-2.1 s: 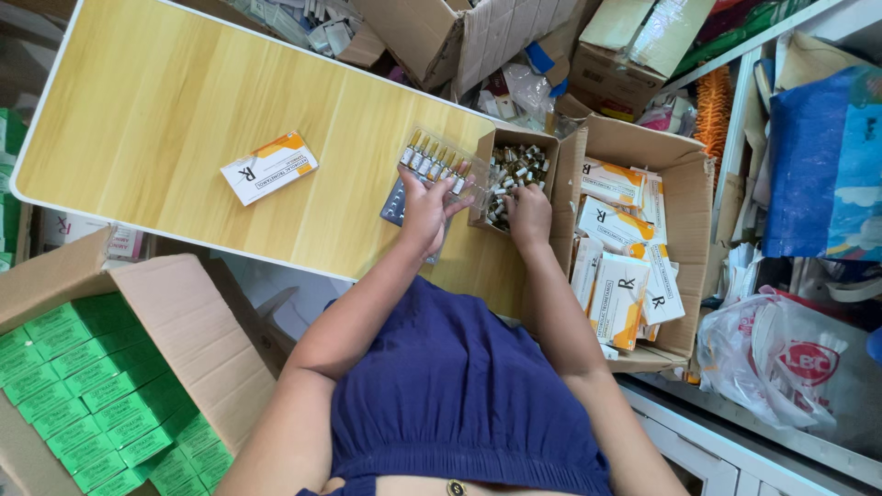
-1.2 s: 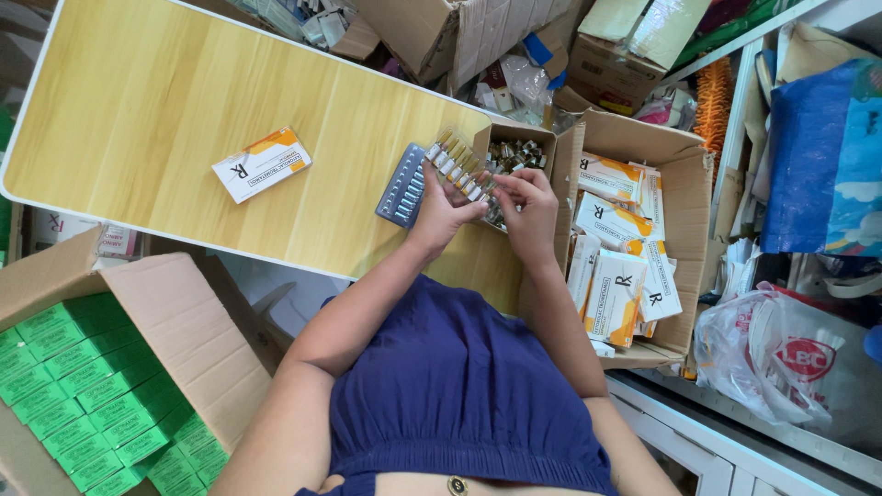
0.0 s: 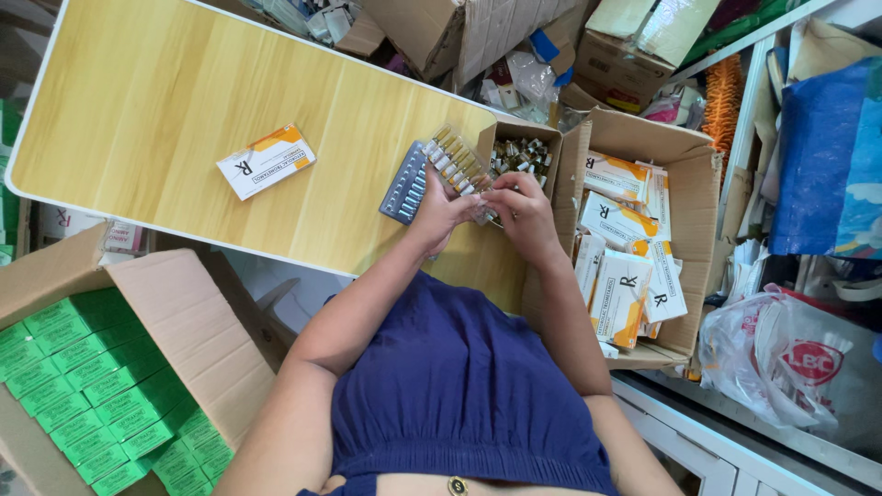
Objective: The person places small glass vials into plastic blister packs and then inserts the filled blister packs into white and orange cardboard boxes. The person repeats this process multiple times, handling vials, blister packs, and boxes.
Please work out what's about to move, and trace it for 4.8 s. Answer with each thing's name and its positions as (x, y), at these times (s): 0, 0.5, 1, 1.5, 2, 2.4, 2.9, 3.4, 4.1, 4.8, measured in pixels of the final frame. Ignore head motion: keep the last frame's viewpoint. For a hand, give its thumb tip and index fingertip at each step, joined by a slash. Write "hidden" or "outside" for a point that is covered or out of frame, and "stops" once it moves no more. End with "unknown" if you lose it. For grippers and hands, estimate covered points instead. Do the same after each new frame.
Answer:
clear blister pack filled with vials: (459, 169) (455, 166) (442, 158) (453, 161) (450, 157) (444, 156) (446, 173) (413, 192) (368, 216) (689, 286)
white and orange Rx box: (266, 161) (266, 161) (266, 161) (266, 161) (266, 161) (266, 161) (266, 161) (272, 155) (226, 153) (226, 153)
left hand: (475, 197)/(448, 155) (472, 203)/(443, 149) (459, 192)/(425, 142) (469, 194)/(436, 149) (474, 199)/(431, 139) (468, 197)/(430, 144) (460, 204)/(426, 159) (296, 183)/(257, 125) (319, 156)/(272, 117) (599, 247)/(601, 224)
right hand: (491, 203)/(487, 194) (506, 197)/(509, 179) (501, 209)/(499, 206) (500, 188)/(501, 179) (504, 189)/(513, 176) (518, 221)/(509, 214) (472, 187)/(471, 174) (443, 199)/(441, 190) (394, 226)/(392, 217) (689, 316)/(694, 308)

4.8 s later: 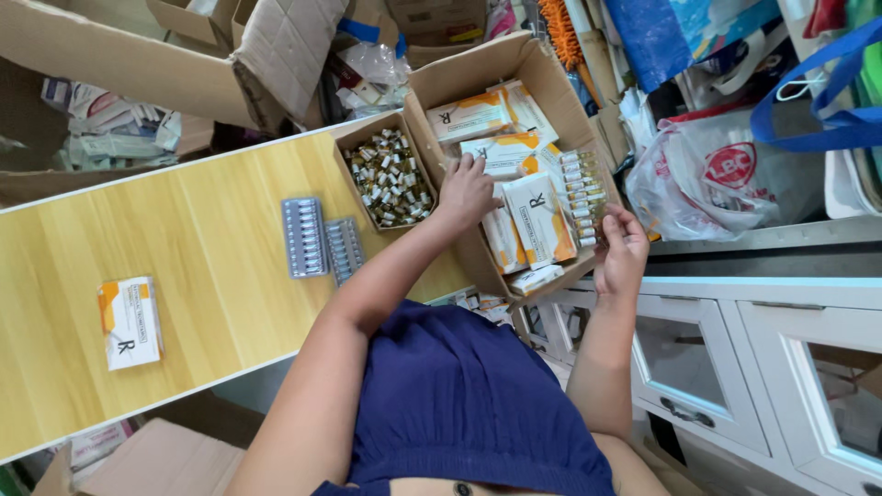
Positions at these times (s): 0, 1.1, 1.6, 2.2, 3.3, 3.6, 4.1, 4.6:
clear blister pack filled with vials: (583, 197) (286, 258) (254, 272) (180, 317) stops
white and orange Rx box: (502, 234) (241, 320) (173, 324) (175, 344) (181, 357) (211, 355) (205, 362) (192, 370)
left hand: (500, 203)/(489, 182) (220, 287)/(212, 279) (234, 316)/(179, 308) (231, 337)/(209, 336) (243, 349)/(218, 327) (264, 353)/(270, 322) (254, 359)/(245, 322) (244, 364)/(216, 331)
right hand: (609, 217)/(610, 207) (326, 242)/(321, 235) (287, 274)/(288, 259) (250, 314)/(242, 302) (257, 328)/(235, 315) (294, 334)/(281, 334) (277, 325)/(271, 318) (282, 291)/(290, 275)

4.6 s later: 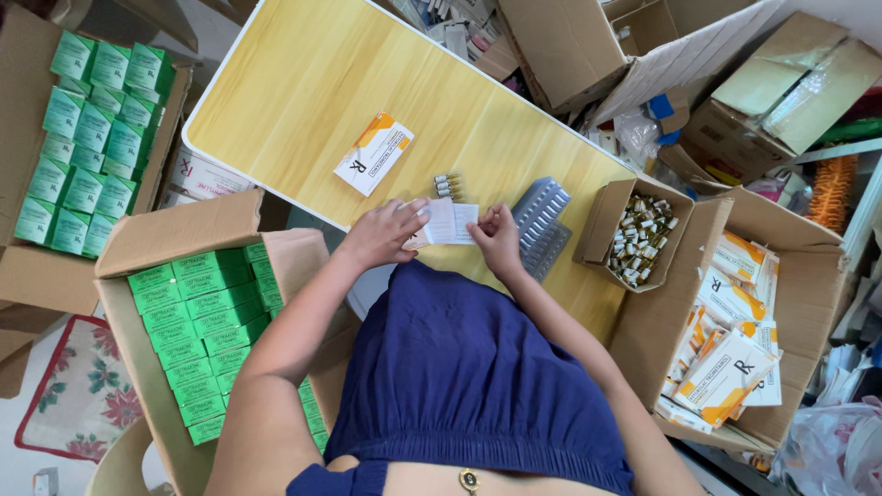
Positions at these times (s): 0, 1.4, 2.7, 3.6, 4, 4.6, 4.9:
clear blister pack filled with vials: (449, 192) (447, 208) (450, 198) (440, 214) (445, 211) (447, 235) (444, 231)
white and orange Rx box: (397, 230) (379, 227) (396, 213) (384, 216) (386, 216) (386, 213) (390, 220)
folded white paper leaflet: (451, 223) hidden (466, 206) (453, 217) (457, 214) (453, 232) (452, 226)
left hand: (411, 254)/(425, 217) (403, 254)/(431, 215) (408, 242)/(424, 223) (414, 235)/(431, 234) (417, 232)/(433, 231) (409, 242)/(438, 240) (414, 249)/(442, 237)
right hand: (471, 226)/(488, 221) (458, 243)/(456, 219) (448, 229)/(488, 193) (458, 241)/(456, 205) (461, 238)/(461, 203) (468, 255)/(445, 224) (454, 251)/(437, 218)

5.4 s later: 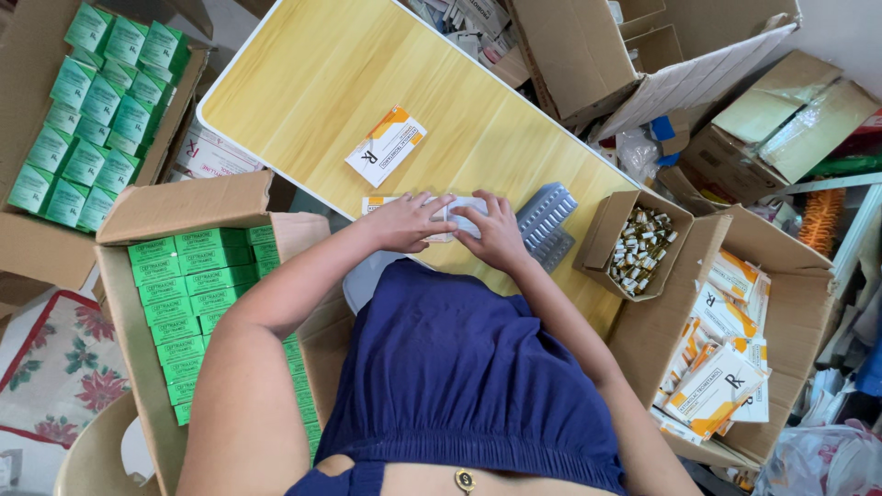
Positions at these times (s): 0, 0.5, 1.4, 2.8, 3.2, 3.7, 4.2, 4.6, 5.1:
white and orange Rx box: (402, 216) (404, 213) (464, 208) (468, 231) (467, 230) (420, 183) (378, 145) (361, 139) (361, 139)
left hand: (424, 243)/(455, 225) (423, 240)/(455, 215) (470, 232)/(464, 185) (460, 205)/(468, 189) (462, 201)/(467, 179) (406, 143)/(411, 130) (398, 166)/(388, 107) (438, 166)/(436, 102) (642, 302)/(667, 268)
right hand: (457, 234)/(455, 212) (483, 215)/(502, 195) (478, 219)/(474, 196) (497, 210)/(495, 201) (495, 212)/(489, 203) (482, 226)/(489, 194) (488, 242)/(492, 218) (554, 263)/(566, 241) (678, 328)/(684, 325)

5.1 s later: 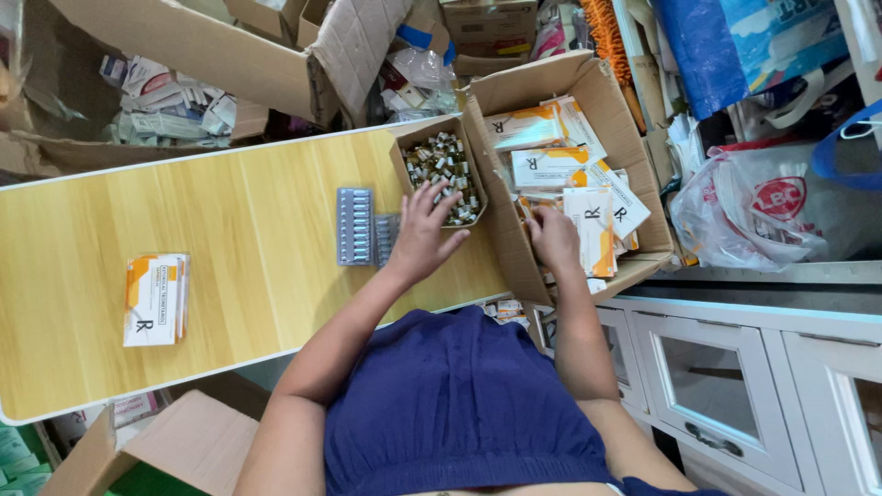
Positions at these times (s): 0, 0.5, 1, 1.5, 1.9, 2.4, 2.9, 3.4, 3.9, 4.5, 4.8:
white and orange Rx box: (535, 220) (479, 181) (341, 258) (279, 305) stops
clear empty blister pack: hidden hidden hidden (392, 256) (375, 272) (377, 274) (391, 270) (405, 269) (481, 211) (392, 251) (279, 358)
thin stack of clear blister packs: (386, 240) (386, 240) (386, 240) (399, 254) (396, 264) (409, 260) (422, 253) (425, 249) (409, 253) (391, 226) (374, 220)
left hand: (466, 235)/(458, 194) (492, 216)/(457, 148) (357, 282)/(337, 247) (317, 309)/(295, 259) (377, 318)/(357, 263) (396, 305)/(368, 251) (410, 289)/(382, 245) (429, 287)/(418, 261) (419, 297)/(386, 291) (389, 289)/(360, 267) (278, 353)/(270, 324)
right hand: (529, 219)/(534, 210) (486, 212)/(496, 203) (369, 234)/(369, 245) (401, 295)/(403, 286) (389, 287)/(398, 283) (386, 285)/(391, 287) (406, 269)/(410, 268) (421, 267)/(424, 269) (521, 195)/(521, 205) (425, 252)/(428, 253) (314, 401)/(309, 397)

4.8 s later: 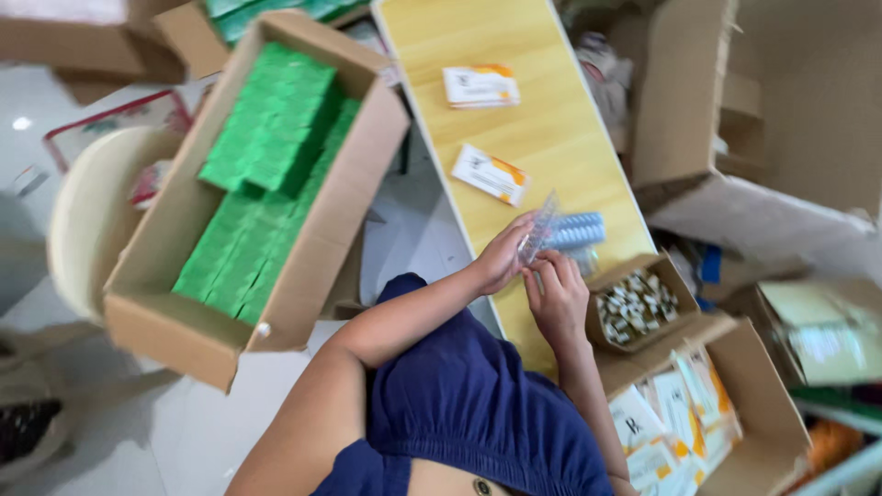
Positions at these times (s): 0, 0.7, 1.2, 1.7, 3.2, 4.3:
clear empty blister pack: (537, 229) (358, 163) (315, 147) (377, 138) (618, 194) (625, 225)
left hand: (528, 225)/(541, 211) (335, 158)/(352, 147) (297, 144)/(311, 138) (360, 133)/(371, 131) (616, 165)/(641, 169) (632, 203)/(657, 211)
right hand: (525, 270)/(532, 265) (381, 145)/(376, 140) (358, 181)/(364, 157) (395, 104)/(390, 107) (694, 229)/(700, 224) (679, 209)/(686, 201)

